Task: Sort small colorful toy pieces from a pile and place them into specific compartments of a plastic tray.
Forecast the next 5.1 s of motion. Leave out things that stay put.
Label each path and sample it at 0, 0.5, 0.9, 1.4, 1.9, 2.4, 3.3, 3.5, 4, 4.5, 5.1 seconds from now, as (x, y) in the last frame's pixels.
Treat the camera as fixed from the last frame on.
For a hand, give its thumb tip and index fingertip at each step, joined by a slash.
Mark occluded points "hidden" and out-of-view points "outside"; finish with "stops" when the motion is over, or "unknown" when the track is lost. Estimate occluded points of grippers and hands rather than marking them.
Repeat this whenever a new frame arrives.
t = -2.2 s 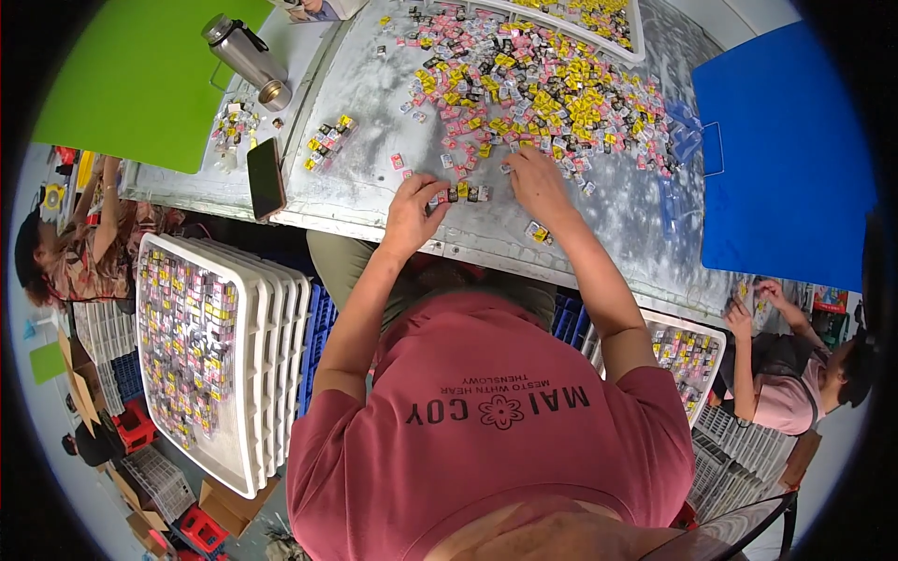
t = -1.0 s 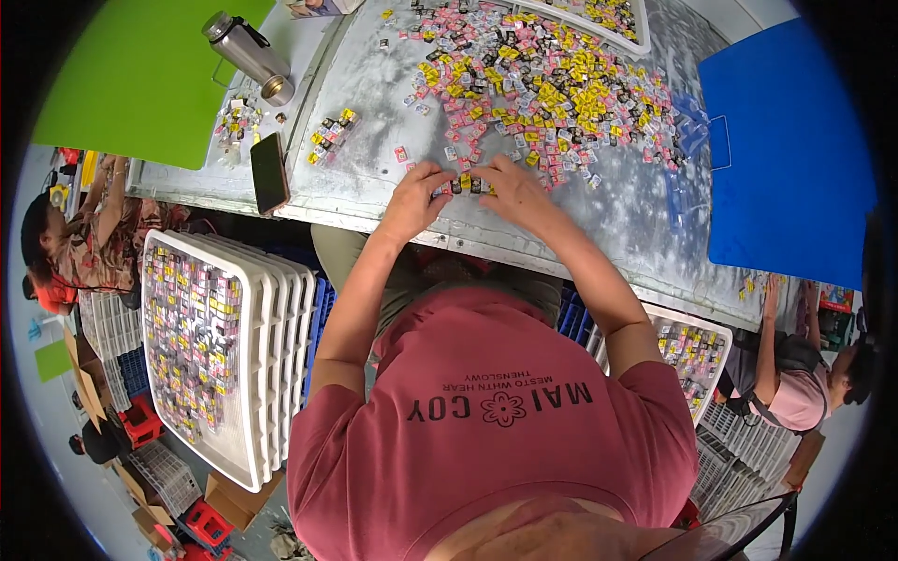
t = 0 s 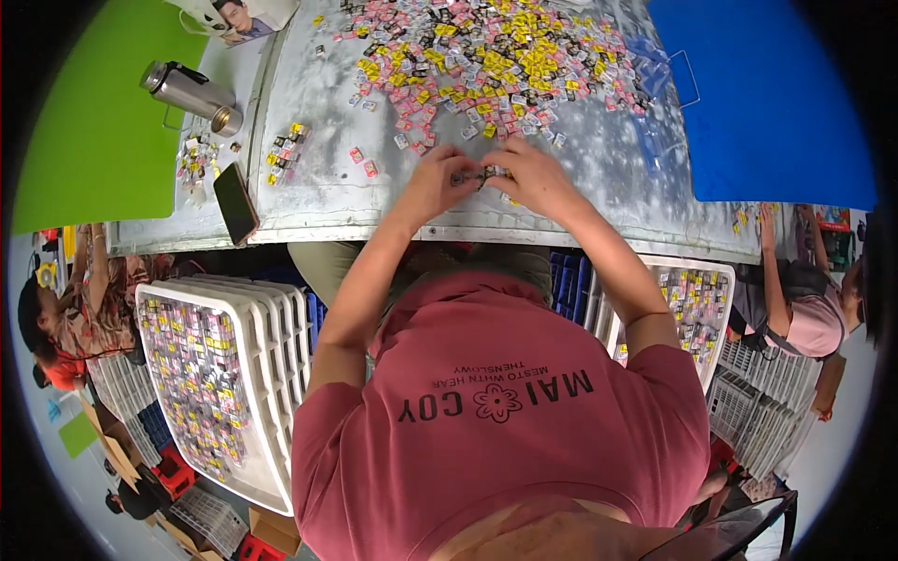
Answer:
row of small colorful pieces: (477, 174) (472, 184) (474, 184) (464, 180) (472, 195) (470, 198) (462, 196) (463, 195) (481, 185) (542, 180) (544, 177)
left hand: (470, 183)/(470, 166) (463, 191)/(476, 174) (472, 192)/(482, 174) (464, 189)/(469, 171) (474, 203)/(478, 186) (471, 204)/(475, 186) (466, 204)/(470, 185) (467, 204)/(470, 185) (485, 193)/(492, 174) (529, 179)/(537, 167) (527, 179)/(540, 156)
right hand: (494, 183)/(487, 163) (566, 185)/(566, 167) (571, 203)/(569, 175) (554, 203)/(556, 174) (548, 201)/(550, 177) (560, 198)/(563, 182) (576, 207)/(583, 181) (571, 209)/(577, 180) (554, 199)/(556, 172) (557, 195)/(558, 173) (562, 191)/(568, 168)

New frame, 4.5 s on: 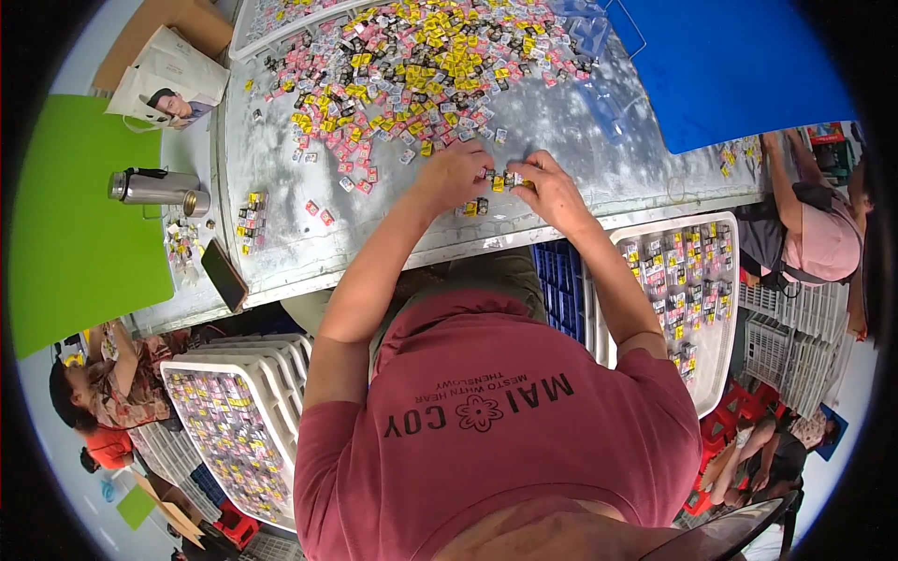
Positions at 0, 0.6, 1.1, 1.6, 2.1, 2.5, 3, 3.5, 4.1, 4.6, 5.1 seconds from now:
row of small colorful pieces: (495, 180) (497, 176) (482, 169) (483, 168) (484, 169) (482, 172) (499, 173) (502, 173) (492, 189) (474, 223) (474, 221)
left hand: (482, 182)/(487, 168) (480, 182)/(487, 156) (462, 182)/(474, 153) (471, 181)/(486, 142) (473, 180)/(485, 148) (463, 181)/(473, 152) (474, 185)/(485, 162) (476, 183)/(484, 162) (473, 197)/(478, 181) (454, 229)/(453, 214) (462, 231)/(451, 211)
right hand: (515, 190)/(510, 167) (520, 184)/(520, 159) (486, 178)/(484, 159) (486, 172)/(487, 161) (484, 172)/(490, 164) (483, 181)/(486, 169) (508, 187)/(505, 164) (522, 187)/(514, 159) (511, 202)/(506, 180) (493, 233)/(490, 216) (501, 231)/(502, 217)

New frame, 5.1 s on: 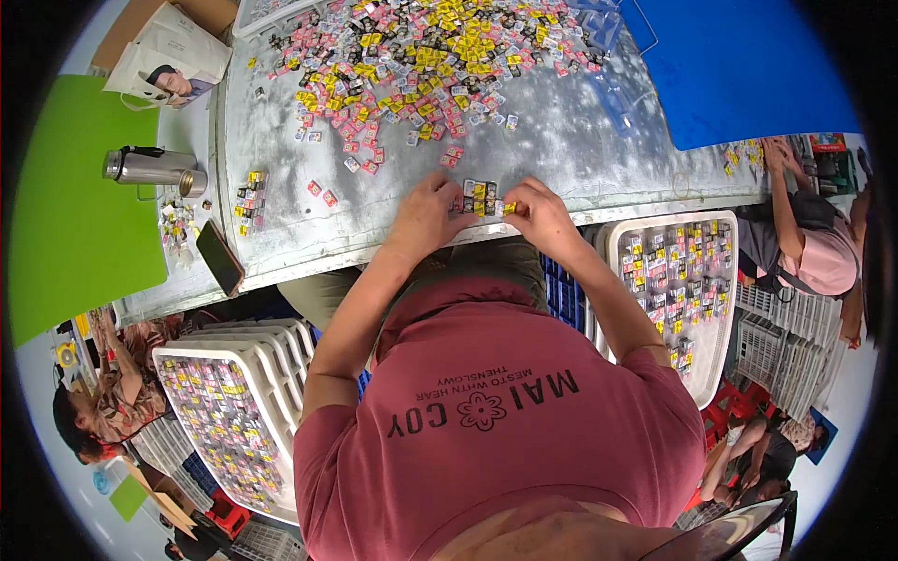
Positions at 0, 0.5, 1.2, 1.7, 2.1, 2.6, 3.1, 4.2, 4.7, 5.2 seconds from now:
left hand: (468, 216)/(457, 195) (455, 216)/(452, 202) (453, 211)/(454, 203) (455, 209)/(455, 200) (454, 211)/(453, 201) (451, 216)/(457, 203) (453, 229)/(457, 190) (453, 208)/(456, 194) (450, 233)/(457, 193) (477, 226)/(485, 177)
right hand: (507, 217)/(508, 203) (510, 224)/(513, 216) (511, 222)/(514, 215) (512, 220)/(515, 215) (513, 220)/(515, 215) (513, 217)/(518, 212) (485, 239)/(473, 193) (479, 239)/(466, 196) (480, 237)/(466, 194) (544, 150)/(553, 117)

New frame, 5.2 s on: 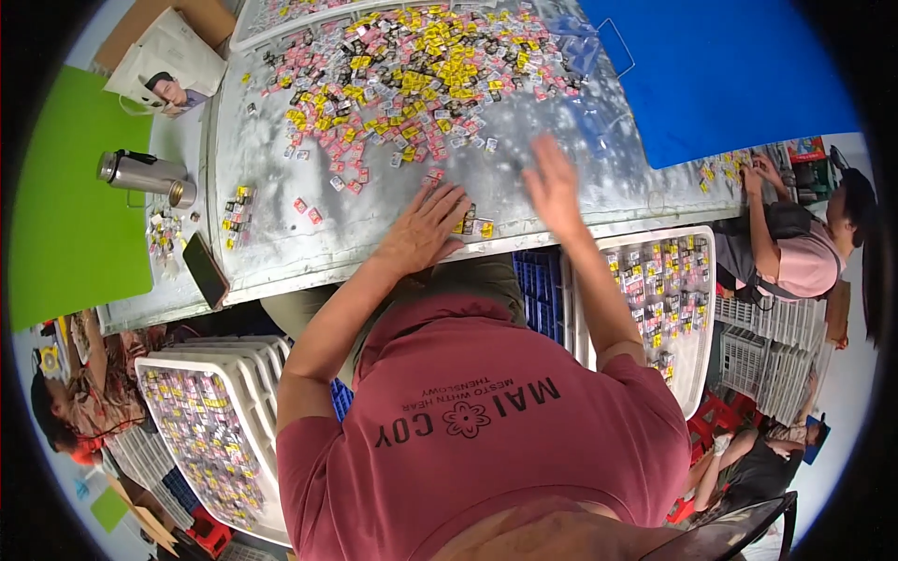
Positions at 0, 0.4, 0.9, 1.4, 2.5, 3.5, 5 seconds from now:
clear packet of colorful pieces: (237, 216) (237, 216) (237, 216) (237, 216) (235, 225) (257, 508) hidden
clear packet of colorful pieces: (470, 223) (482, 223) (351, 176) (241, 207) (231, 227) (256, 504) hidden
empty clear plastic bag: (596, 133) (596, 133) (576, 123) (573, 123) hidden hidden hidden
left hand: (460, 245)/(468, 197) (472, 241)/(481, 200) (358, 193)/(332, 161) (255, 206)/(227, 196) (248, 253)/(205, 222) (278, 511)/(244, 511) (263, 498)/(240, 505)
right hand: (525, 172)/(534, 140) (591, 138)/(595, 135) (590, 138)/(595, 139) (587, 137)/(593, 136) (592, 118)/(597, 119) (542, 124)/(554, 126) (594, 115)/(605, 116)

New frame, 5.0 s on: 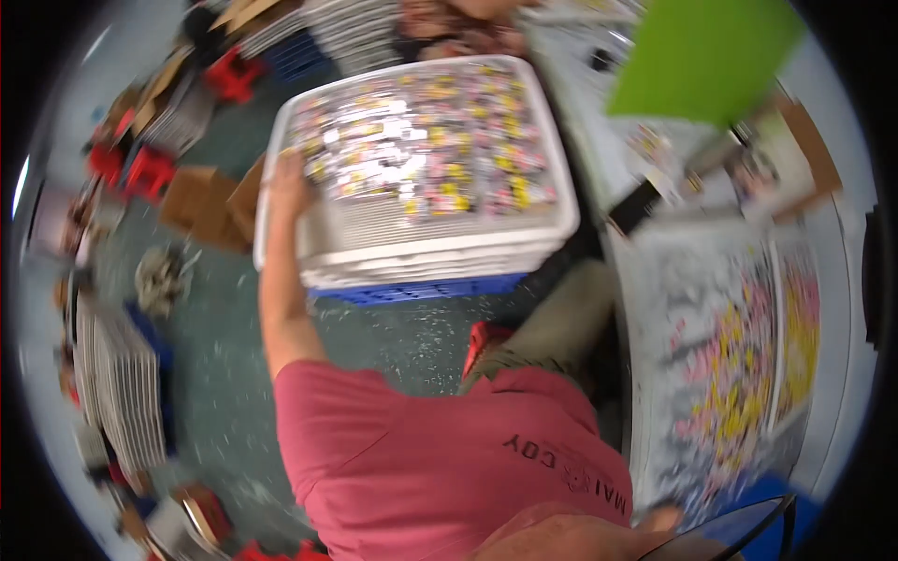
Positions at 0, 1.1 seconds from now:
left hand: (319, 185)/(309, 152) (673, 364)/(704, 344)
right hand: (681, 505)/(678, 513) (664, 457)/(676, 458)

